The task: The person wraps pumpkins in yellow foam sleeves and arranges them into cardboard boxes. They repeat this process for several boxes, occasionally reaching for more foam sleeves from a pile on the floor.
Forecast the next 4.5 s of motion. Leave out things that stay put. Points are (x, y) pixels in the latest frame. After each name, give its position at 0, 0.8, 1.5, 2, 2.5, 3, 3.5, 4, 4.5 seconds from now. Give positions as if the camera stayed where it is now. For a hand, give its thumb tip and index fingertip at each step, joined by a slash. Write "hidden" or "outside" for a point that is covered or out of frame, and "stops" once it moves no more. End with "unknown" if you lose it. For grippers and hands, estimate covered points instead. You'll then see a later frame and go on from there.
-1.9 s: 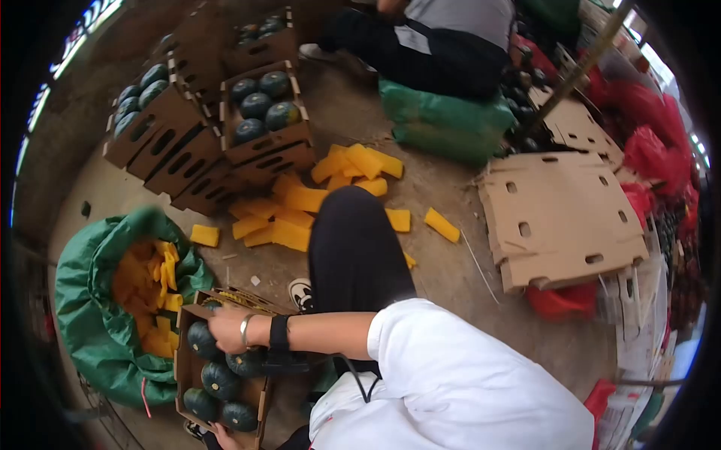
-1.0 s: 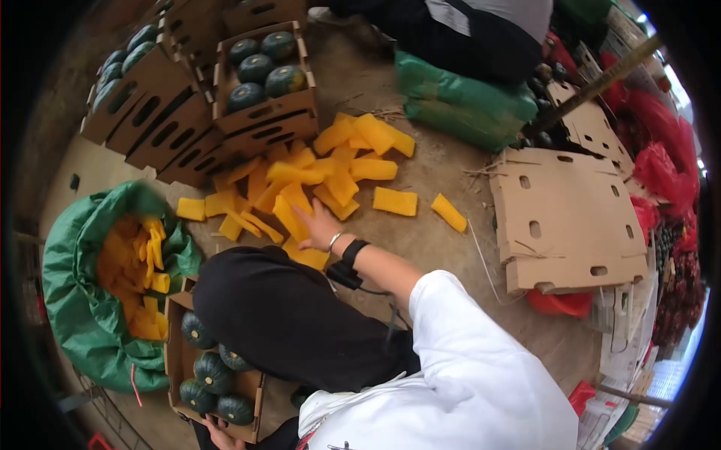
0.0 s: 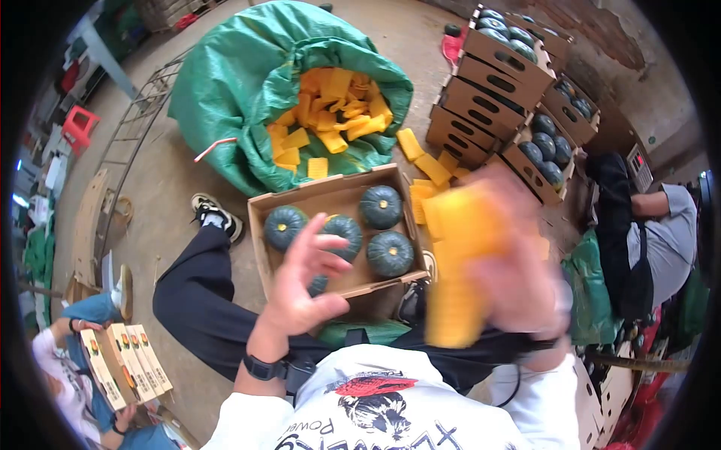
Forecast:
striped green pumpkin: (340, 237) (340, 237) (347, 231) (347, 269) (330, 273) (342, 253) (359, 240) (342, 226) (335, 224)
yellow foam sleeve: (462, 261) (338, 277) (296, 243) (336, 234) (329, 268) (341, 252) (364, 237) (344, 224) (336, 222)
yellow foam sleeve: hidden hidden hidden hidden hidden hidden hidden (452, 212) (412, 183)
left hand: (346, 295)/(326, 219) (307, 279)/(302, 271) (309, 265)/(300, 229) (320, 276)/(336, 236) (330, 279)/(316, 238) (345, 256)/(316, 228) (376, 268)/(349, 201) (360, 262)/(354, 209) (360, 249)/(341, 202)
right hand: (466, 269)/(483, 183) (374, 273)/(370, 262) (365, 215)/(349, 194) (360, 224)/(358, 224) (342, 271)/(346, 239) (365, 224)/(349, 214) (386, 205)/(355, 207) (438, 208)/(447, 204) (429, 179)/(421, 154)

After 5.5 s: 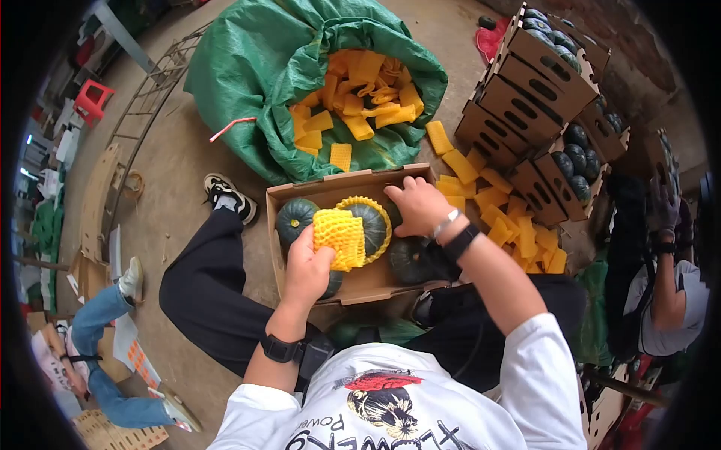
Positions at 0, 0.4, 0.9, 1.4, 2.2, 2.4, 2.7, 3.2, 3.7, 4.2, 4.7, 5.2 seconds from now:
dark green pumpkin: (403, 209) (383, 261) (386, 281) (382, 261) (404, 273) (415, 263) (420, 191) (411, 204) (404, 202) stops
dark green pumpkin: (412, 260) (412, 260) (412, 260) (412, 260) (412, 260) (412, 260) (412, 260) (412, 260) (412, 260) (412, 260) (407, 258) (406, 278)
yellow foam sleeve: (338, 238) (364, 245) (389, 248) (382, 246) (404, 272) (421, 261) (426, 194) (412, 204) (403, 202) stops
yellow foam sleeve: hidden hidden hidden hidden hidden hidden hidden hidden (421, 290) (427, 327) (333, 253) (346, 272)
left hand: (340, 250)/(345, 225) (403, 294)/(376, 231) (369, 297)/(374, 246) (380, 279)/(360, 228) (411, 287)/(385, 241) (433, 296)/(440, 233) (442, 204)/(420, 166) (414, 227)/(417, 189) (410, 303)/(401, 224) (389, 359)/(394, 333) (336, 258)/(335, 239) (354, 278)/(354, 245)
right hand: (402, 224)/(397, 193) (405, 239)/(407, 222) (415, 252)/(421, 240) (418, 247)/(424, 226) (445, 233)/(407, 222) (447, 228)/(423, 228) (441, 229)/(441, 223) (467, 258)/(469, 255) (435, 283)/(429, 261) (450, 294)/(431, 293) (402, 277)/(406, 243) (397, 306)/(420, 258)

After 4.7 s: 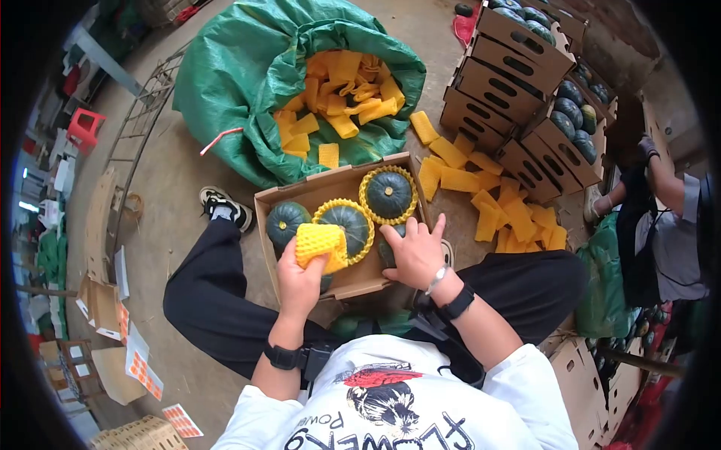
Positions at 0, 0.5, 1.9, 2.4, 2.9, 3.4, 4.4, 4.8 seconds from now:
dark green pumpkin: (397, 246) (389, 262) (395, 265) (408, 238) (402, 242) stops
green pumpkin with yellowish patch: (288, 224) (288, 224) (288, 224) (288, 224) (288, 224) (288, 224) (263, 240) (328, 289)
yellow foam sleeve: (321, 246) (333, 263) (405, 270) (411, 237) (402, 241) stops
yellow foam sleeve: hidden hidden hidden (499, 222) (452, 222) (356, 338) (227, 241) (294, 257)
left hand: (323, 251)/(320, 233) (339, 267)/(337, 235) (404, 290)/(403, 235) (418, 259)/(415, 218) (338, 248)/(333, 236) (365, 311)/(369, 294) (275, 269)/(246, 230) (284, 306)/(301, 257)
right hand: (392, 264)/(392, 231) (383, 291)/(396, 240) (440, 243)/(431, 232) (439, 239)/(437, 244) (455, 206)/(452, 203) (380, 337)/(369, 319) (250, 257)/(242, 217) (324, 255)/(305, 255)

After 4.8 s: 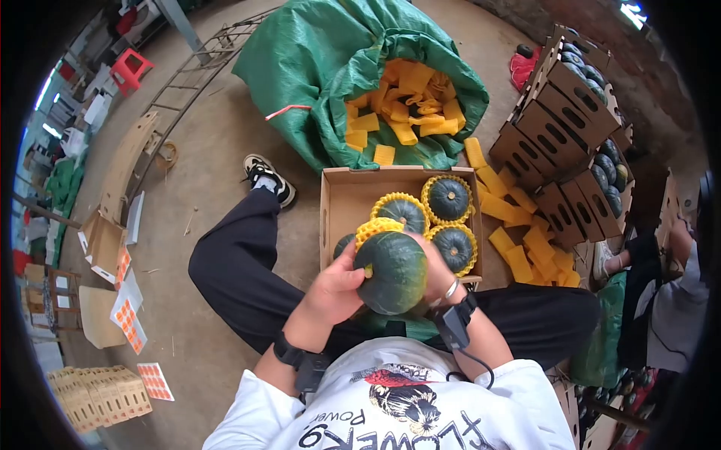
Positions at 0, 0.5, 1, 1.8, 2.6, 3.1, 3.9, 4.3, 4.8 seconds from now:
green pumpkin with yellowish patch: (390, 272) (384, 259) (355, 197) (353, 202) stops
dark green pumpkin: (347, 250) (347, 250) (347, 250) (347, 250) (347, 250) (353, 253) (385, 284) (383, 281) (355, 244)
yellow foam sleeve: (377, 231) (390, 257) (363, 194) (358, 200) (351, 200) stops
yellow foam sleeve: hidden hidden hidden (468, 207) (420, 307) (313, 256) (382, 248) (386, 279) (365, 241)
left hand: (361, 274)/(379, 233) (399, 278)/(366, 216) (367, 218)/(377, 179) (382, 208)/(383, 193) (390, 335)/(393, 320) (311, 256)/(311, 243) (366, 284)/(373, 247) (393, 293)/(360, 235) (369, 259)/(359, 219)
right hand: (399, 237)/(379, 234) (416, 228)/(386, 226) (387, 215)/(394, 197) (465, 209)/(465, 205) (441, 277)/(434, 266) (343, 273)/(348, 241) (411, 244)/(411, 250) (411, 251)/(382, 248) (364, 212)/(340, 189)

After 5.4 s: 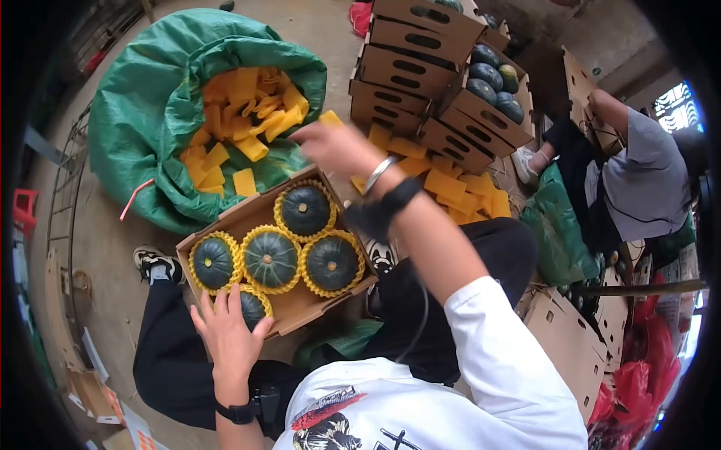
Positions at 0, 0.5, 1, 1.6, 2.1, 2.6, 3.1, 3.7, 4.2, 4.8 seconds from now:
yellow foam sleeve: hidden (367, 182) (289, 382) (272, 317) (305, 301) (298, 298) stops
yellow foam sleeve: hidden hidden (407, 255) (407, 255) (407, 255) (372, 293) (307, 356) (273, 284) (244, 219) (248, 222)
left hand: (260, 318)/(236, 290) (231, 317)/(217, 304) (285, 353)/(270, 330) (267, 308)/(251, 290) (296, 308)/(302, 299) (289, 308)/(289, 300) (294, 340)/(284, 300) (267, 315)/(253, 269) (221, 239)/(209, 221) (235, 238)/(239, 224)
right hand: (302, 151)/(297, 142) (372, 177)/(368, 172) (294, 371)/(283, 361) (288, 329)/(262, 281) (345, 177)/(347, 177) (398, 233)/(402, 234) (313, 357)/(297, 335) (294, 291)/(291, 282) (263, 207)/(262, 203) (302, 243)/(283, 226)

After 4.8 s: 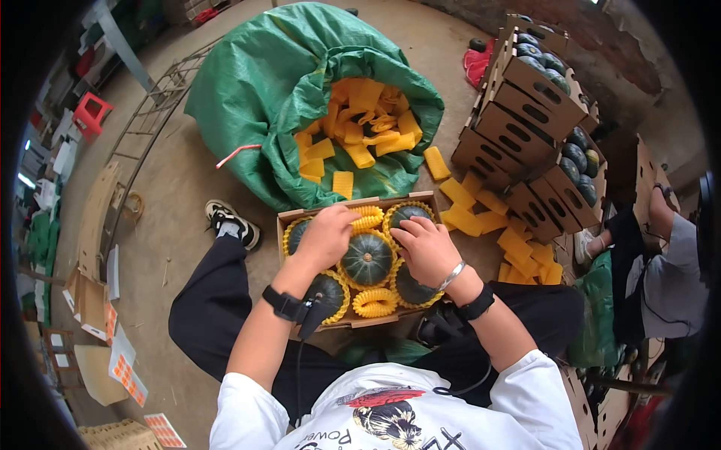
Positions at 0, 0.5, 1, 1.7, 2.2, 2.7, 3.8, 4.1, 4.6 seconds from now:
open cardboard box: (364, 261) (381, 251) (364, 252) (370, 235) (372, 237) (347, 243) (134, 368) (117, 363) hidden
striped green pumpkin: (367, 259) (370, 262) (372, 257) (370, 226) (380, 232) (357, 235) (129, 370) (113, 365) hidden
dark green pumpkin: (409, 219) (414, 226) (418, 222) (414, 200) (411, 202) (379, 200) (112, 361) (100, 363) hidden
dark green pumpkin: (416, 283) (423, 280) (421, 274) (422, 249) (424, 253) (392, 253) (113, 340) (99, 341) hidden
green pumpkin with yellowish patch: (302, 237) (359, 219) (317, 241) (315, 212) (327, 216) (313, 222) (148, 400) (130, 389) hidden
dark green pumpkin: (322, 296) (324, 296) (327, 297) (322, 263) (339, 269) (321, 275) (153, 381) (129, 366) hidden
yellow foam sleeve: (367, 259) (371, 262) (373, 258) (370, 226) (379, 232) (356, 235) (129, 370) (113, 365) hidden
yellow foam sleeve: (409, 219) (414, 226) (417, 222) (414, 201) (410, 202) (379, 201) (112, 361) (100, 363) hidden
yellow foam sleeve: (416, 285) (423, 280) (421, 274) (423, 250) (424, 253) (392, 253) (113, 340) (99, 341) hidden
yellow foam sleeve: (302, 237) (361, 217) (316, 240) (316, 213) (328, 217) (314, 223) (148, 400) (130, 389) hidden
yellow foam sleeve: (324, 297) (327, 298) (329, 299) (323, 265) (338, 269) (320, 275) (153, 381) (129, 366) hidden
yellow foam sleeve: (374, 303) (375, 300) (370, 294) (376, 267) (390, 275) (367, 281) (131, 354) (112, 346) hidden
yellow foam sleeve: (365, 218) (383, 226) (401, 234) (368, 197) (366, 194) (342, 195) (126, 383) (112, 380) hidden
stacked cardboard boxes of sleeved pumpkins: hidden hidden hidden (375, 295) (366, 300) (305, 295) (157, 339) (133, 338) hidden
left hand: (350, 227)/(358, 217) (379, 242)/(379, 224) (317, 264)/(322, 260) (240, 173)/(236, 171) (303, 256)/(319, 263) (283, 246)/(303, 259) (174, 388)/(182, 373) (152, 361)/(163, 359) (86, 275)/(91, 253)
right hand: (408, 253)/(397, 232) (432, 289)/(450, 261) (447, 280)/(442, 275) (466, 248)/(451, 251) (409, 253)/(394, 254) (371, 272)/(361, 272) (243, 304)/(250, 301) (271, 281)/(280, 282) (325, 222)/(331, 222)

